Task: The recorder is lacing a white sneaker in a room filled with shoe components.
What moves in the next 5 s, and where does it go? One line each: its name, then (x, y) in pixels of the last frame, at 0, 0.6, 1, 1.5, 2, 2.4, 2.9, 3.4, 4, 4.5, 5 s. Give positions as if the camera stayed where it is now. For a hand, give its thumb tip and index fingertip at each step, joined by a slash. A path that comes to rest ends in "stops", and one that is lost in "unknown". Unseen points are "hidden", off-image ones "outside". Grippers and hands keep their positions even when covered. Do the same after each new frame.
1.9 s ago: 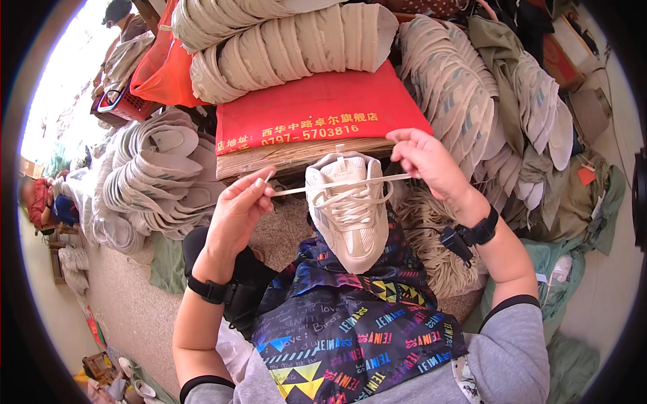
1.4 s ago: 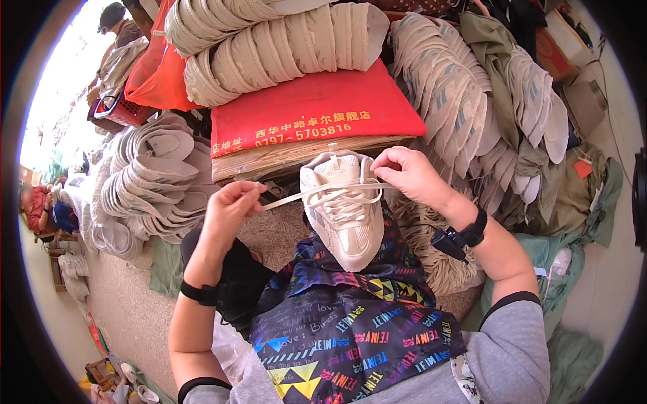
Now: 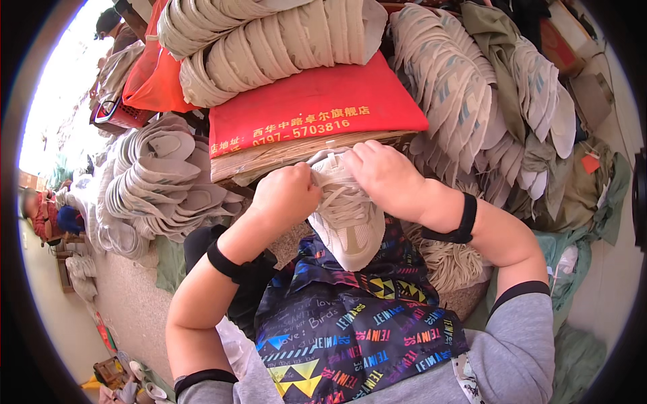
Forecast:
white sneaker upper: (347, 212) (345, 210) (345, 211) (344, 209) (345, 210) (358, 219) (357, 215) (356, 212) (354, 263) hidden hidden
white shoelace: (342, 197) (341, 198) (340, 199) (340, 198) (341, 218) (341, 218) (341, 218) (341, 218) hidden hidden hidden
white sneaker upper: hidden hidden hidden hidden hidden hidden hidden (261, 229) (303, 194) (339, 209) (338, 211)
left hand: (310, 187)/(302, 188) (308, 190)/(313, 171) (316, 184)/(312, 179) (321, 151)/(315, 149) (307, 186)/(319, 192) (330, 222)/(319, 211) (320, 219)/(311, 209) (251, 258)/(251, 238) (313, 247)/(300, 229) (338, 261)/(354, 237) (345, 280)/(363, 257)
right hand: (363, 176)/(354, 163) (374, 171)/(364, 158) (361, 177)/(366, 170) (354, 119)/(356, 125) (356, 177)/(363, 149) (376, 189)/(383, 151) unknown

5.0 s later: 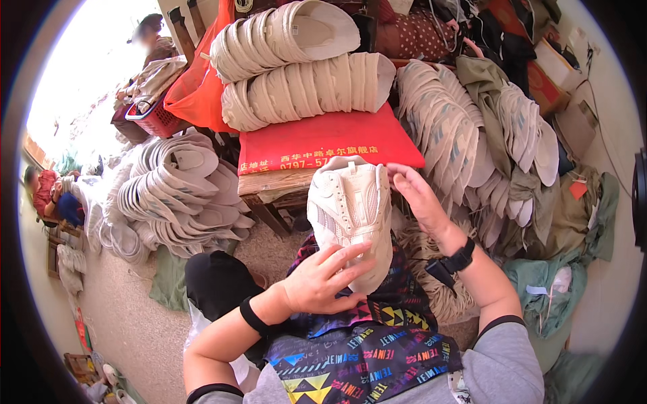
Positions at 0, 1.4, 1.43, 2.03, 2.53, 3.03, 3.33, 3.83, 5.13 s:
white shoelace: hidden hidden hidden hidden hidden hidden hidden (372, 247) (356, 228)
left hand: (352, 285)/(371, 259) (331, 214)/(314, 180) (331, 214)/(314, 180) (317, 227)/(304, 200) (305, 232)/(299, 210) (310, 234)/(305, 215) (325, 242)/(323, 217) (346, 266)/(351, 269) (344, 238)/(341, 226)
right hand: (397, 177)/(387, 169) (450, 242)/(446, 247) (452, 246)/(448, 250) (453, 249)/(454, 253) (445, 249)/(445, 255) (451, 249)/(449, 256) (441, 235)/(439, 236) (401, 236)/(402, 235) (373, 228)/(373, 223)

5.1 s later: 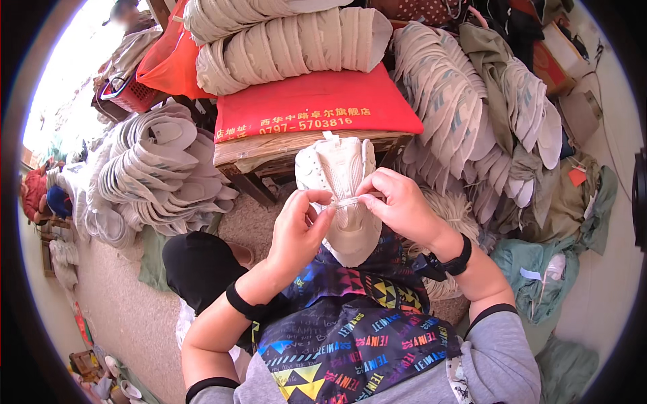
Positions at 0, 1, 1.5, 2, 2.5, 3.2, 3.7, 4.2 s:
left hand: (332, 213)/(328, 200) (340, 219)/(337, 192) (336, 200)/(336, 184) (339, 191)/(340, 182) (307, 225)/(307, 223) (132, 277)/(129, 274) (104, 272)/(104, 268) (79, 268)/(82, 267)
right hand: (365, 203)/(364, 196) (362, 197)/(369, 193) (352, 192)/(356, 189) (361, 195)/(361, 188) (369, 195)/(370, 193) (425, 230)/(424, 232) (490, 176)/(486, 172) (547, 228)/(549, 228)

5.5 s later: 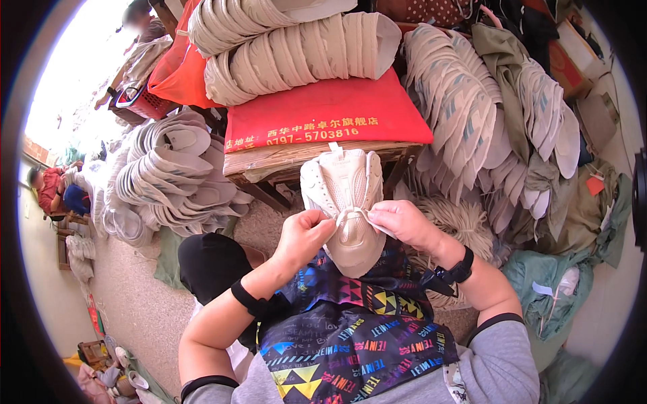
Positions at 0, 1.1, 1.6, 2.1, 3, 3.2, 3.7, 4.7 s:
white shoelace: (350, 212) (347, 214) (347, 212) (350, 209) (353, 210) (350, 211) (355, 199) (359, 204)
left hand: (333, 222)/(332, 233) (326, 219)/(334, 198) (329, 228)/(331, 210) (327, 226)/(326, 207) (344, 206)/(333, 199) (338, 209)/(330, 209) (338, 184)/(331, 189) (357, 200)/(355, 195)
right hand: (369, 212)/(375, 228) (377, 224)/(388, 220) (368, 209)/(355, 185) (375, 218)/(360, 193) (379, 214)/(366, 191) (374, 215)/(366, 193) (380, 210)/(370, 189) (374, 217)/(378, 199)

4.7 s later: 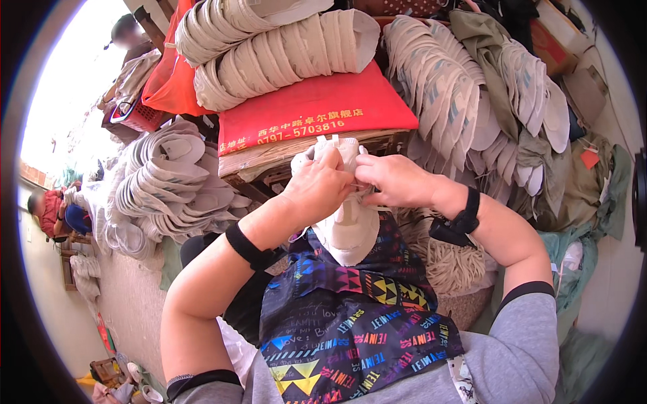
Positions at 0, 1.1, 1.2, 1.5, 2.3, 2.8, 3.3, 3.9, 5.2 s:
white shoelace: (352, 193) (340, 199) (340, 199) (339, 197) (343, 194) (336, 188) (345, 180) (385, 130) (335, 195)
left hand: (349, 189)/(347, 185) (354, 187)/(353, 178) (354, 186)/(352, 177) (348, 175)/(344, 168) (335, 193)/(330, 193) (334, 194)/(333, 191) (325, 178)/(334, 169) (305, 210)/(320, 240) (287, 204)/(295, 209)
right hand: (367, 205)/(369, 186) (364, 193)/(363, 179) (364, 192)/(362, 179) (360, 191)/(366, 182) (349, 174)/(348, 178) (337, 185)/(336, 185) (410, 126)/(411, 119) outside (379, 184)/(378, 179)

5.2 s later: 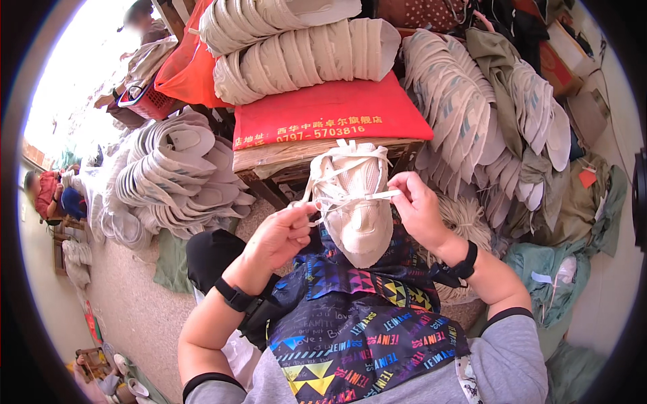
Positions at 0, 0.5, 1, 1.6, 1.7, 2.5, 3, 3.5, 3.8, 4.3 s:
white shoelace: (352, 199) (350, 195) (357, 158) (356, 200) (353, 202) (354, 204) (358, 202) (363, 202) stops
left hand: (303, 204)/(311, 210) (269, 105)/(260, 142) outside (127, 175)/(133, 165) (121, 194)/(123, 186) (258, 190)/(269, 181) (334, 208)/(333, 209) (337, 208)/(332, 204) (340, 205)/(336, 197) (330, 208)/(341, 190)
right hand: (394, 191)/(394, 187) (378, 243)/(369, 229) (366, 246)/(357, 233) (470, 108)/(462, 103) (491, 114)/(486, 108) (447, 169)/(441, 172) (397, 189)/(391, 188) (396, 193)/(392, 200) (394, 198)/(392, 203) (393, 198)/(392, 201)

